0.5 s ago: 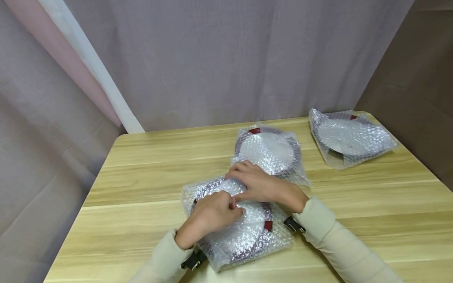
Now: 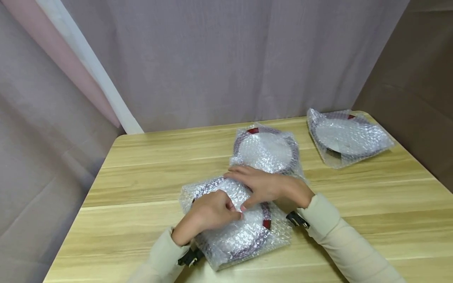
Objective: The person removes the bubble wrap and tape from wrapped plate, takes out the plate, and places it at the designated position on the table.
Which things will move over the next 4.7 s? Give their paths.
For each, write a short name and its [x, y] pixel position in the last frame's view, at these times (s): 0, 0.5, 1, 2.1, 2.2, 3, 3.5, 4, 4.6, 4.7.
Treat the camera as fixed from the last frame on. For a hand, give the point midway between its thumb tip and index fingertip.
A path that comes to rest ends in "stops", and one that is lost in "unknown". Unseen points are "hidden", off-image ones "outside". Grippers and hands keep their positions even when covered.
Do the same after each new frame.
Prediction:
left hand: [245, 219] [242, 221] [246, 218] [245, 214] [246, 216] [241, 229] [239, 228] [242, 230] [239, 229] [237, 227]
right hand: [240, 190] [240, 194] [240, 194] [240, 193] [241, 192] [255, 221] [255, 222] [251, 221] stops

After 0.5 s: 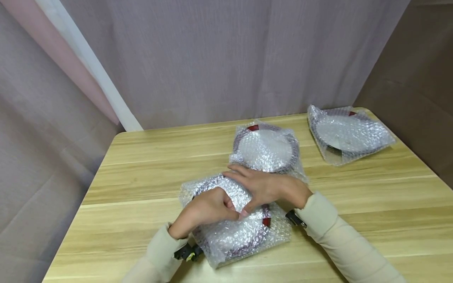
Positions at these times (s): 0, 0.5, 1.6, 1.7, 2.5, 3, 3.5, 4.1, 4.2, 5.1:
left hand: [242, 219] [245, 215] [245, 212] [245, 214] [241, 226] [239, 226] [241, 228] [239, 227] [237, 225] [232, 214]
right hand: [240, 192] [240, 192] [240, 191] [241, 190] [254, 219] [254, 220] [251, 219] stops

